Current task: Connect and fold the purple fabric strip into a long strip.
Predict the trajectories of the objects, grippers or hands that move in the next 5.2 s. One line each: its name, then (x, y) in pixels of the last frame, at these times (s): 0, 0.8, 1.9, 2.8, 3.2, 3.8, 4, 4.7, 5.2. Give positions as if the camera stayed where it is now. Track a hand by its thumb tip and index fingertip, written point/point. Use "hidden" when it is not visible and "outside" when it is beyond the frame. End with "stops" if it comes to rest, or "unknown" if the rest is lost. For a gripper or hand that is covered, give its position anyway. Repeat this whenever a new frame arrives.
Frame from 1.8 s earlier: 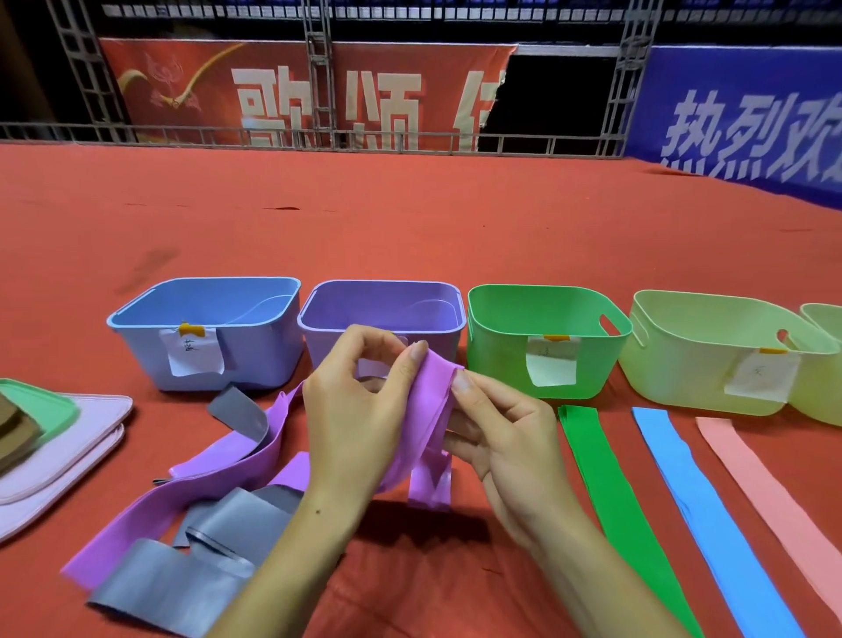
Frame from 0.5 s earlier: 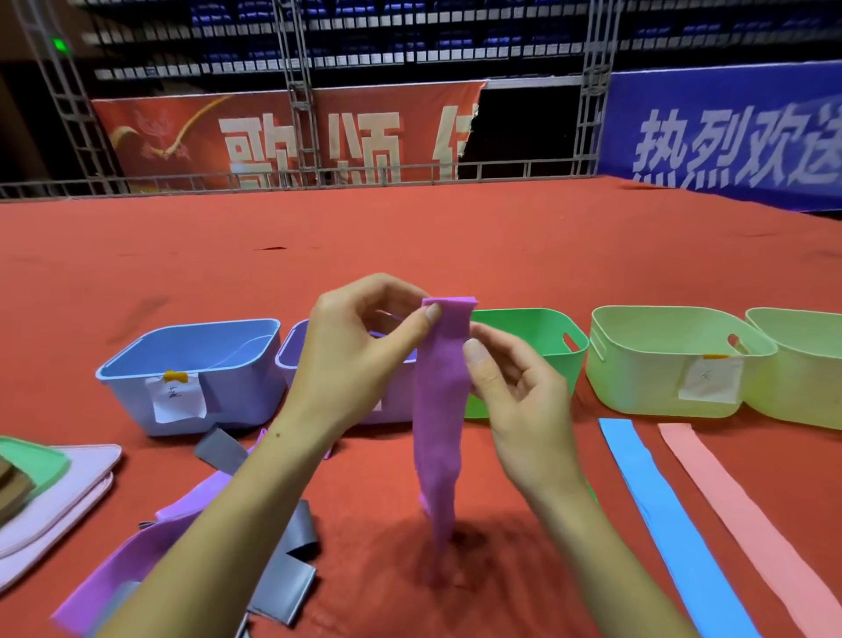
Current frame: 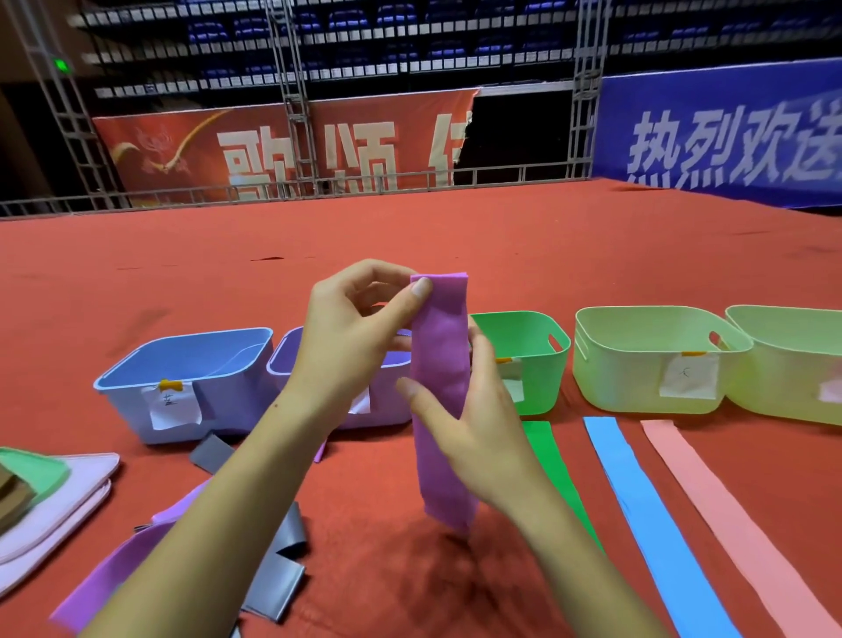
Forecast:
purple fabric strip bundle: (442, 395) (437, 402) (433, 488) (454, 511) (457, 516) (455, 516) (455, 516) (461, 502) (463, 497)
purple fabric strip: (184, 504) (184, 504) (184, 504) (184, 504) (184, 504) (204, 492) (184, 497) (338, 393) (374, 391)
left hand: (422, 288)/(417, 291) (412, 310)/(414, 290) (407, 330)/(410, 326) (418, 411)/(418, 401) (335, 435)/(330, 439) (324, 439)/(310, 444) (322, 433)/(308, 444) (326, 308)/(319, 321) (364, 292)/(373, 292)
right hand: (398, 384)/(454, 317) (388, 413)/(430, 339) (428, 449)/(406, 464) (448, 405)/(444, 406) (442, 412)/(441, 416) (441, 413)/(438, 416) (441, 412)/(438, 415) (471, 383)/(467, 386) (474, 376)/(469, 378)

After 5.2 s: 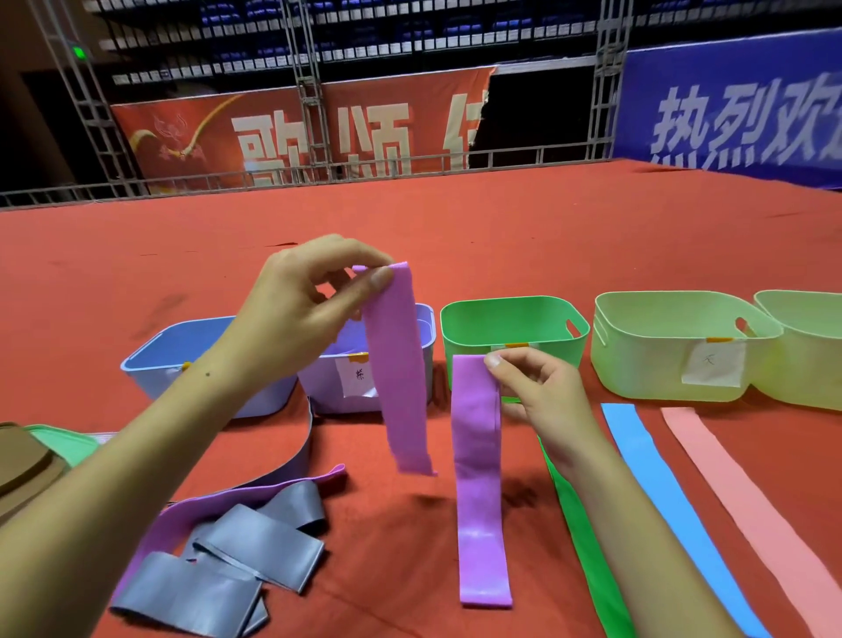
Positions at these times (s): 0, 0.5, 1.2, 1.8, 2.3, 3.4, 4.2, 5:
purple fabric strip bundle: (479, 480) (453, 485) (440, 483) (459, 411) (485, 385) (481, 424) (479, 360) (467, 409)
purple fabric strip: (399, 371) (446, 476) (412, 463) hidden hidden hidden hidden hidden
left hand: (382, 275)/(390, 276) (429, 382)/(422, 375) (419, 387)/(400, 375) (463, 296)/(455, 298) (488, 266)/(476, 267) (465, 290)/(458, 296) (470, 256)/(459, 266) (475, 310)/(465, 309)
right hand: (491, 361)/(486, 363) (458, 373)/(454, 372) (441, 382)/(431, 382) (425, 370)/(459, 317) (451, 370)/(490, 310) (450, 406)/(464, 377) (447, 384)/(491, 323) (496, 324)/(501, 299)

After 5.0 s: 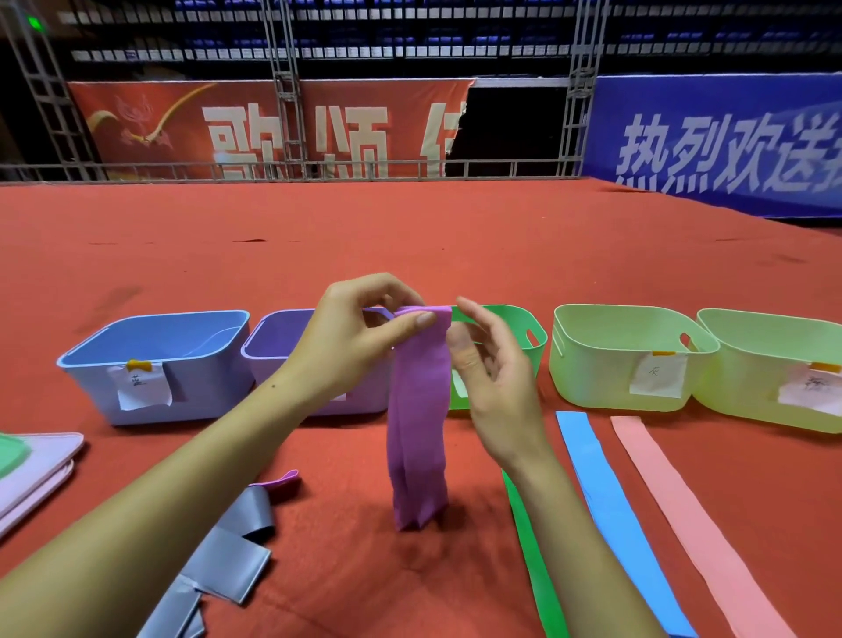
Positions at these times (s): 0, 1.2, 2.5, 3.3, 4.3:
purple fabric strip bundle: (418, 414) (389, 450) (402, 421) (388, 446) (429, 348)
purple fabric strip: (276, 484) (276, 484) (346, 418) (373, 455) hidden
left hand: (431, 317)/(421, 315) (303, 484)/(294, 462) (352, 329)/(350, 323) (388, 338)/(375, 315) (408, 228)/(400, 233)
right hand: (449, 331)/(457, 307) (411, 378)/(405, 383) (441, 338)/(437, 342) (425, 348)/(414, 344) (400, 387)/(452, 318)

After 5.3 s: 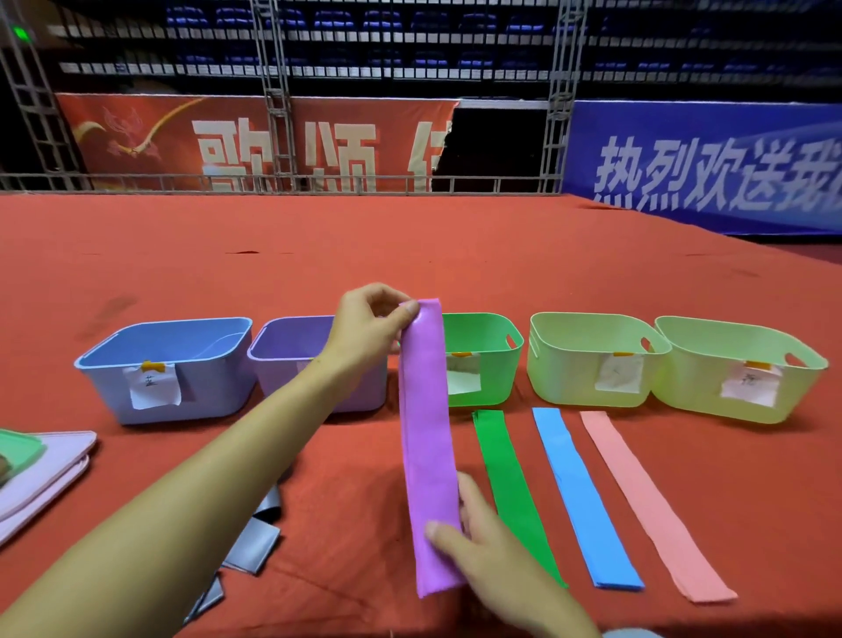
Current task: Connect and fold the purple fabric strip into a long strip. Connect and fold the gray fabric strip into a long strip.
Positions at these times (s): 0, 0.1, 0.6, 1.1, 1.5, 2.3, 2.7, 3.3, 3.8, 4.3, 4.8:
purple fabric strip bundle: (429, 447) (430, 468) (444, 501) (442, 500) (427, 495) stops
gray fabric strip: (276, 458) (276, 458) (276, 458) (276, 458) (276, 458) (269, 426) (287, 439) (320, 444) (290, 426) (279, 427) (264, 405)
gray fabric strip: (251, 545) (251, 545) (251, 545) (251, 545) (251, 545) (251, 545) (251, 545) (251, 545) (251, 545) (251, 545) (188, 443)
left hand: (410, 305)/(411, 310) (414, 328)/(413, 333) (425, 398)/(418, 401) (424, 408)/(417, 410) (411, 406)/(409, 410) (308, 445)/(266, 448) (295, 438)/(311, 422) (335, 415)/(338, 402) (277, 368)/(284, 372) (261, 368)/(268, 372) (240, 355)/(252, 359)
right hand: (426, 523)/(419, 479) (433, 554)/(420, 488) (453, 565)/(459, 493) (443, 546)/(454, 510) (443, 541)/(450, 512) (329, 437)/(323, 433) (348, 426)/(350, 430) (365, 402)/(367, 399) (312, 455)/(318, 451) (246, 538)/(277, 516) (333, 404)/(327, 387)

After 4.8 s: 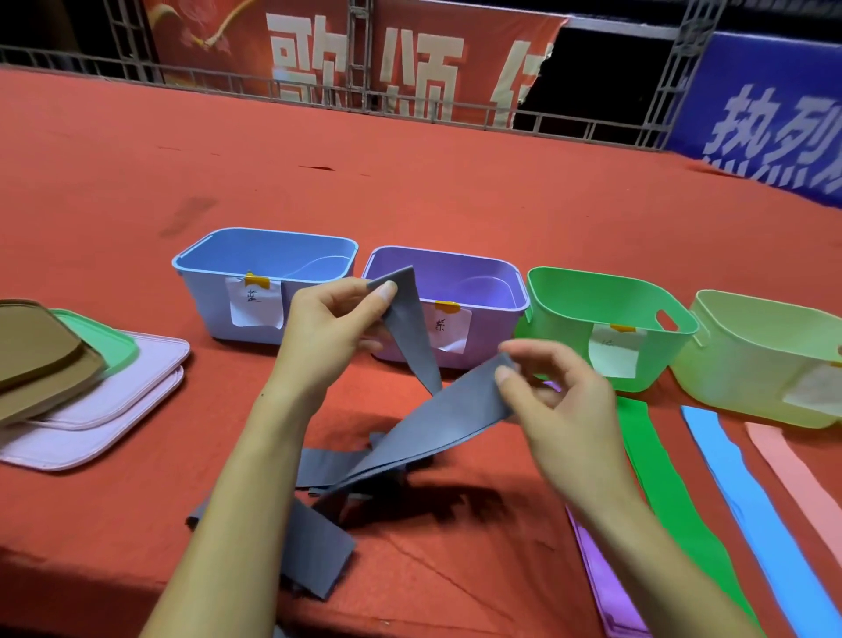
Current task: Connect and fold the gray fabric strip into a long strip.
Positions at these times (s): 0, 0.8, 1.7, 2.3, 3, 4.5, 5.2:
gray fabric strip: (421, 362) (479, 404) (512, 411) (538, 373) (529, 377) (457, 434) (440, 401)
gray fabric strip: (414, 434) (581, 426) (525, 417) hidden hidden hidden hidden
gray fabric strip: (329, 468) (329, 468) (329, 468) (329, 468) (329, 468) (329, 468) (352, 501)
left hand: (384, 290)/(394, 297) (451, 291)/(471, 289) (478, 287)/(506, 293) (529, 259)/(539, 253) (520, 260)/(522, 253) (453, 304)/(462, 306) (432, 286)/(437, 286)
right hand: (502, 375)/(500, 353) (543, 296)/(542, 284) (526, 294)/(537, 280) (452, 398)/(539, 316) (466, 406)/(507, 350) (444, 446)/(453, 427) (348, 483)/(366, 433)

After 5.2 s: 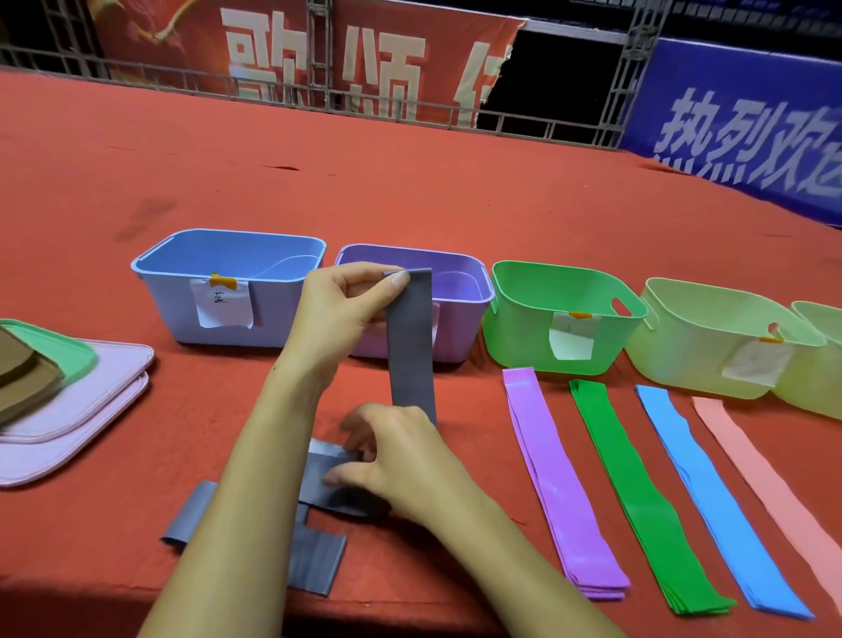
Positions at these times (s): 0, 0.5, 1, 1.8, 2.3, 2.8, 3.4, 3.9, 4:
gray fabric strip: (413, 388) (415, 392) (407, 380) (442, 411) (447, 410) (442, 357) (436, 348) (436, 426) (422, 430)
gray fabric strip: (331, 480) (346, 514) (390, 468) (455, 422) (461, 415) hidden hidden hidden hidden
left hand: (401, 278)/(406, 279) (403, 282)/(408, 281) (393, 280)/(400, 281) (440, 289)/(450, 294) (429, 286)/(457, 293) (427, 241)/(436, 232) (404, 226)/(412, 216) (419, 305)/(427, 303) (413, 308)/(423, 307)
right hand: (326, 474)/(343, 426) (332, 497)/(355, 483) (403, 452)/(401, 419) (468, 320)/(468, 317) (472, 313)/(475, 313) (407, 358)/(464, 301) (393, 377)/(430, 355) (429, 420)/(451, 434) (440, 428)/(457, 417)

